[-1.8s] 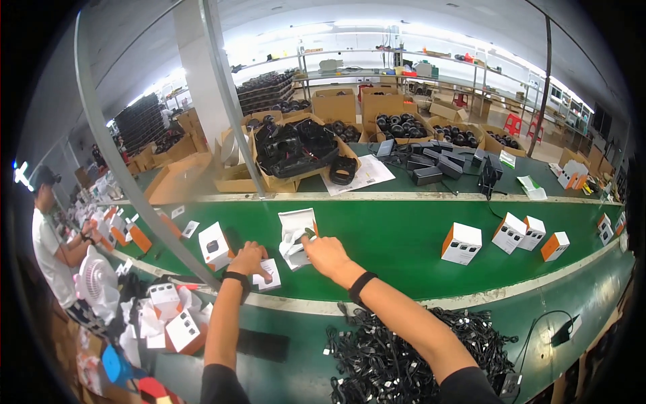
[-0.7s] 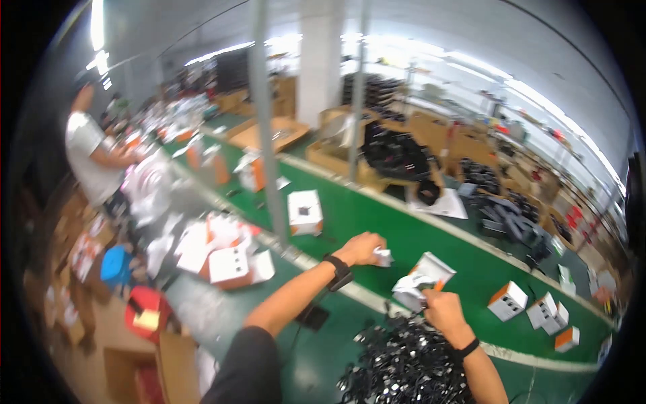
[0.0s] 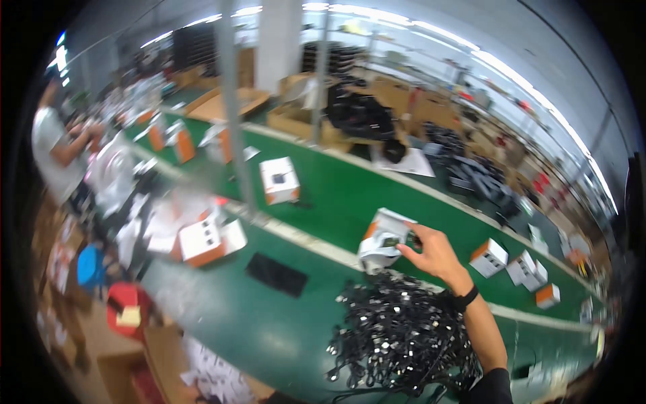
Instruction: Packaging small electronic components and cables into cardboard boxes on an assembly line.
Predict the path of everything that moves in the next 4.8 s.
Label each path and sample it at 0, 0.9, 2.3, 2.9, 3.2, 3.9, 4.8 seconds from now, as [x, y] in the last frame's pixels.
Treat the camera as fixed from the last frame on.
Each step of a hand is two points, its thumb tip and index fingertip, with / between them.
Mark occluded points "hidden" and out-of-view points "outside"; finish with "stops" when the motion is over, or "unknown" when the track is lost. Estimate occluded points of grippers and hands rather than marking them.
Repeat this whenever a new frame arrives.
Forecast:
white and orange product box: [384, 240] [467, 228] [494, 241] [520, 214] stops
white and orange product box: [280, 181] [280, 181] [280, 181] [321, 190] [337, 194] [373, 208] [391, 235]
bundled black USB cable: [301, 205] [301, 205] [301, 205] [301, 205] [323, 208] [385, 216] [399, 240]
left hand: [191, 359]/[178, 351] [400, 252]/[404, 243] [413, 263]/[428, 251] [324, 193]/[306, 180] [330, 195]/[328, 169] [355, 208]/[356, 168] [375, 254]/[388, 202]
right hand: [403, 249]/[409, 223] [417, 239]/[414, 234] [432, 272]/[434, 257] [435, 244]/[446, 223] [365, 233]/[365, 212] [404, 219]/[405, 215] [428, 245]/[429, 237]

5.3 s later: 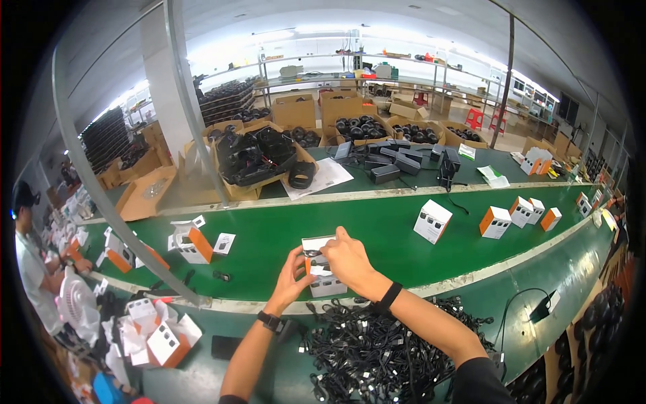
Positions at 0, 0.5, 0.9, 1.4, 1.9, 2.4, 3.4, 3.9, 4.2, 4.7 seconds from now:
white and orange product box: [325, 268] [334, 267] [342, 264] [352, 265] [350, 278] [350, 274] [398, 233] [452, 223] stops
white and orange product box: [193, 242] [193, 242] [193, 242] [193, 242] [193, 242] [193, 242] [240, 237] [310, 256] [330, 259] [335, 260]
bundled black USB cable: [314, 254] [334, 257] [346, 262] hidden hidden hidden hidden hidden hidden hidden
bundled black USB cable: hidden hidden hidden hidden hidden hidden hidden [343, 304] [343, 299] [333, 252]
left hand: [323, 281]/[308, 245] [320, 272]/[312, 256] [341, 280]/[336, 259] [351, 269]/[341, 254] [356, 266]/[349, 255] [353, 274]/[357, 258] [253, 253]/[211, 225] [324, 275]/[284, 237] [324, 268]/[307, 241] [338, 255]/[312, 230]
right hand: [336, 257]/[332, 253] [348, 262]/[350, 260] [355, 267]/[356, 251] [367, 274]/[363, 260] [374, 281]/[371, 270] [371, 270]/[365, 261] [403, 247]/[403, 223] [350, 313]/[359, 305] [354, 304]/[359, 299] [353, 258]/[351, 252]

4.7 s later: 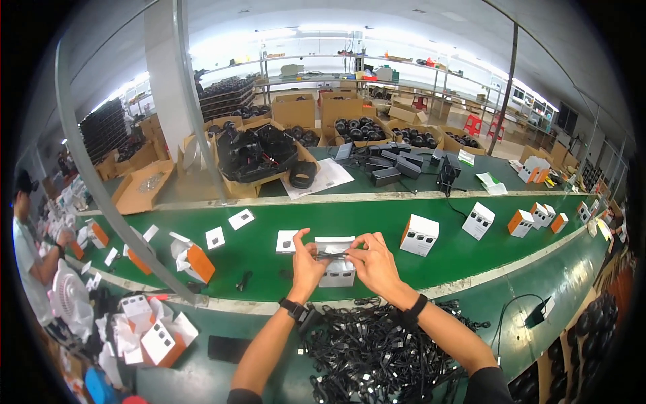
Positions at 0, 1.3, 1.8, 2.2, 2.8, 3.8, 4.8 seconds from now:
white and orange product box: [335, 263] [365, 264] [373, 264] [378, 265] [387, 262] [433, 252] [433, 252]
white instruction leaflet: [287, 241] [287, 241] [287, 241] [287, 241] [287, 241] [287, 241] [355, 266]
white instruction leaflet: [241, 218] [241, 218] [241, 218] [241, 218] [241, 218] [270, 229] [368, 254]
white instruction leaflet: [215, 237] [215, 237] [215, 237] [215, 237] [215, 237] [261, 240] [365, 258]
left hand: [336, 257]/[310, 231] [360, 267]/[363, 250] [365, 269]/[376, 257] [365, 267]/[380, 257] [377, 273]/[385, 254] [271, 242]/[259, 223] [364, 270]/[366, 251]
right hand: [352, 260]/[350, 255] [379, 271]/[379, 261] [387, 271]/[382, 260] [393, 267]/[389, 259] [392, 275]/[394, 254] [351, 270]/[352, 260] [381, 271]/[382, 268]

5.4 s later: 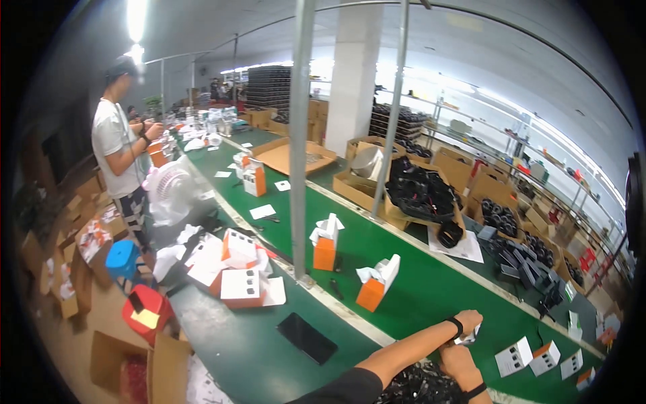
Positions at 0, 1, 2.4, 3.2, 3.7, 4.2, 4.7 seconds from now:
white and orange product box: [325, 244] [325, 244] [325, 244] [325, 244] [373, 275] [394, 297] [414, 301]
bundled black USB cable: [336, 289] [338, 296] outside [445, 380] hidden hidden hidden
left hand: [469, 332]/[477, 324] [332, 294]/[341, 293] outside [186, 326]/[179, 315] [360, 269]/[371, 241] [380, 290]/[373, 281] [392, 293]/[389, 281]
right hand: [443, 359]/[442, 349] [444, 371]/[452, 363] outside [441, 385]/[449, 379] [370, 305]/[380, 287] [415, 313]/[415, 311] [394, 308]/[395, 306]

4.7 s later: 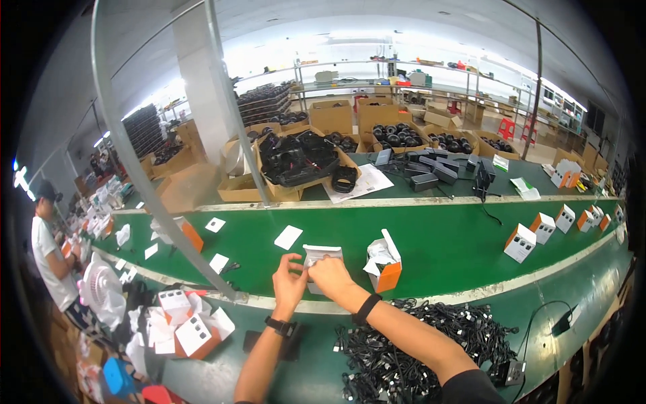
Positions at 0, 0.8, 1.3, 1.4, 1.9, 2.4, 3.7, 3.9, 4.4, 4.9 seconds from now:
white and orange product box: [322, 269] [345, 275] [356, 273] [360, 272] [383, 216] [476, 223] stops
white and orange product box: [384, 263] [384, 263] [384, 263] [384, 263] [421, 260] [427, 263] [402, 271] [407, 273] [416, 277] [425, 276]
bundled black USB cable: hidden hidden hidden hidden hidden [443, 309] [413, 260] [415, 264] hidden hidden
left hand: [310, 268]/[302, 259] [332, 276]/[336, 263] [336, 284]/[342, 269] [337, 288]/[345, 272] [370, 226]/[372, 210] [411, 269]/[431, 241] [397, 267]/[394, 256] [399, 267]/[398, 252] [412, 283]/[419, 270] [421, 278]/[428, 269]
right hand: [322, 279]/[322, 276] [348, 277]/[348, 265] [359, 278]/[355, 266] [361, 281]/[358, 266] [432, 262]/[464, 230] [448, 315]/[447, 307] [415, 279]/[410, 264] [421, 283]/[421, 263] [435, 290]/[435, 277] [441, 283]/[440, 274]

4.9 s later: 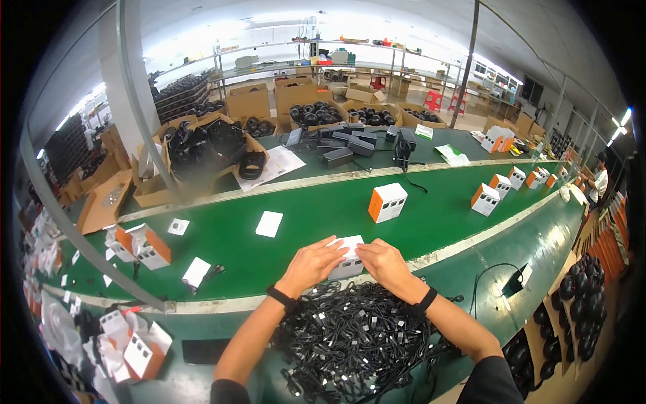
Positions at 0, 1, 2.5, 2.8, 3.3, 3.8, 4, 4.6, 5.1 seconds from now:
white and orange product box: [346, 258] [381, 222] [414, 218] stops
white instruction leaflet: [196, 272] [211, 269] [211, 232] [226, 244] [207, 300] outside outside hidden hidden
white instruction leaflet: [178, 226] [178, 226] [204, 226] [210, 243] [135, 334] outside outside hidden hidden
white instruction leaflet: [268, 223] [268, 223] [311, 239] [330, 234] [338, 238] [232, 372] outside hidden hidden
bundled black USB cable: hidden hidden [259, 276] [259, 276] [259, 276] [259, 276] [259, 276] [259, 276] [304, 262]
left hand: [342, 261]/[347, 250] [217, 274]/[203, 264] [214, 233]/[199, 227] [239, 242]/[222, 230] [238, 277]/[231, 263] [224, 386]/[215, 368] outside outside [217, 300]/[190, 264]
right hand: [365, 263]/[362, 253] [383, 252]/[393, 212] [319, 245]/[308, 226] [338, 244]/[328, 223] [348, 248]/[347, 232] [239, 393]/[213, 372] outside [344, 348]/[329, 328] [299, 272]/[315, 258]

